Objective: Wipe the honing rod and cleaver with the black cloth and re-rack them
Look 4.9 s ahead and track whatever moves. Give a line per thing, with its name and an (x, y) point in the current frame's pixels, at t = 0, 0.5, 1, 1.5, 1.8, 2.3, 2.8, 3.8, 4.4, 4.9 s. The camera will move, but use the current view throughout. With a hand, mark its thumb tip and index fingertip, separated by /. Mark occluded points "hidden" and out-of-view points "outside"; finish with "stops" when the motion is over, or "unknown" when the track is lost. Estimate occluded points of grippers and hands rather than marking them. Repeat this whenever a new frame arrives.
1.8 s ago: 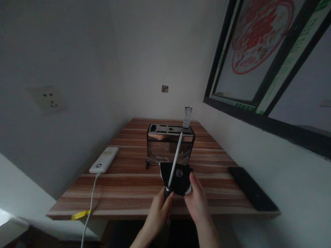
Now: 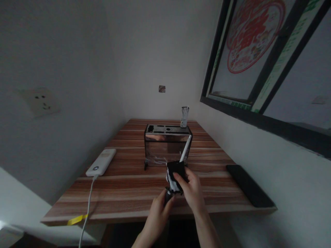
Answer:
black cloth with white lining: (176, 176) (185, 155) (189, 142) (184, 148) (173, 166) (170, 181) (170, 182) (181, 153) (185, 139) (177, 150)
right hand: (174, 172)/(173, 169) (183, 151)/(182, 152) (189, 138)/(186, 139) (184, 145)/(183, 149) (170, 164)/(170, 165) (166, 183)/(167, 177) (167, 183)/(167, 179) (178, 151)/(178, 151) (184, 135)/(182, 139) (176, 148)/(175, 150)

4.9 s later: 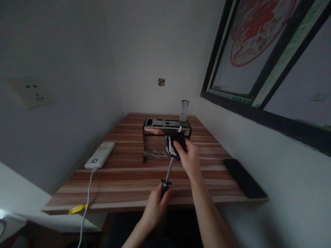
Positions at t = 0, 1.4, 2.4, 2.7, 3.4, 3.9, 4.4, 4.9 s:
black cloth with white lining: (176, 144) (170, 171) (187, 136) (190, 131) (175, 146) (169, 166) (168, 173) (173, 169)
right hand: (175, 141)/(173, 144) (167, 170)/(167, 165) (186, 133)/(185, 135) (189, 127)/(188, 130) (173, 144)/(172, 144) (165, 166)/(166, 163) (164, 175)/(165, 167) (170, 167)/(171, 162)

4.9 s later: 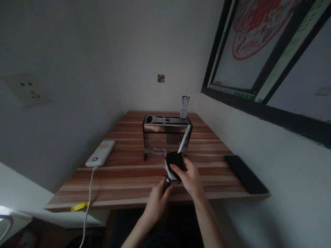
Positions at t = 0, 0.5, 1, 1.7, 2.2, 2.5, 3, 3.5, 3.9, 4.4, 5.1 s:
black cloth with white lining: (174, 166) (185, 149) (192, 134) (188, 136) (175, 153) (172, 160) (170, 170) (174, 169) (183, 155) (196, 139) (190, 140)
right hand: (171, 164)/(172, 159) (182, 147)/(182, 145) (190, 132)/(189, 133) (187, 134)/(186, 135) (173, 151)/(172, 149) (168, 160)/(168, 156) (166, 173)/(167, 165) (171, 168)/(171, 163) (180, 155)/(180, 152) (194, 137)/(194, 136) (189, 138)/(188, 140)

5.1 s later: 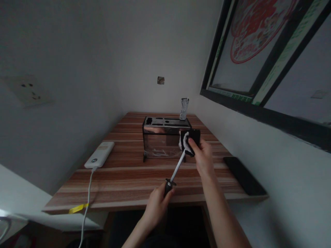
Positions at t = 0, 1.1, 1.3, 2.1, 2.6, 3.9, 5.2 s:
black cloth with white lining: (190, 141) (171, 172) (171, 172) (182, 155) (194, 139) (175, 166) (180, 159)
right hand: (189, 139)/(187, 141) (167, 177)/(168, 166) (167, 176)/(168, 166) (178, 153)/(178, 150) (191, 138)/(190, 136) (171, 167)/(171, 161) (175, 158)/(176, 154)

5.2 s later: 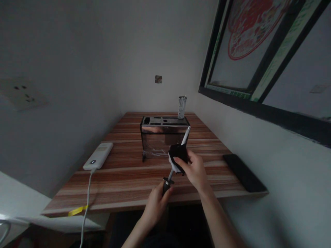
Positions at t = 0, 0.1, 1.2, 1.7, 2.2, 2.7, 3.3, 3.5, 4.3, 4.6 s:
honing rod with black handle: (175, 163) (176, 162) (177, 164) (175, 163) (172, 159) (174, 160) (175, 163) (177, 164) (184, 166) (181, 166)
black cloth with white lining: (178, 158) (179, 156) (192, 134) (181, 149) (169, 171) (170, 173) (175, 166) (180, 158) (205, 137) (196, 141)
left hand: (171, 187)/(173, 185) (171, 187)/(173, 185) (171, 189)/(174, 187) (170, 187)/(173, 185) (169, 187)/(172, 185) (169, 188)/(172, 186) (171, 186)/(173, 187) (171, 188)/(173, 186) (173, 190)/(175, 192) (173, 190)/(174, 191)
right hand: (174, 158)/(175, 153) (176, 155)/(176, 151) (191, 131)/(189, 132) (179, 148)/(178, 148) (166, 175)/(167, 167) (167, 175)/(167, 166) (171, 166)/(172, 160) (177, 158)/(177, 155) (202, 134)/(202, 134) (193, 139)/(193, 138)

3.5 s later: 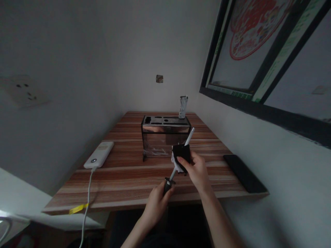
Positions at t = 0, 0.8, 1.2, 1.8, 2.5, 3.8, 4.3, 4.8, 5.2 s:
honing rod with black handle: (178, 164) (185, 166) (181, 166) (175, 160) (177, 162) (180, 164) (176, 163) stops
black cloth with white lining: (181, 158) (206, 137) (197, 141) (171, 171) (174, 171) (197, 134) (179, 159) (172, 173) (173, 174)
right hand: (178, 157)/(178, 154) (204, 134)/(203, 134) (194, 139)/(194, 138) (167, 174)/(168, 166) (170, 171)/(170, 165) (195, 132)/(195, 132) (175, 160)/(175, 156) (167, 178)/(169, 166) (168, 176)/(170, 167)

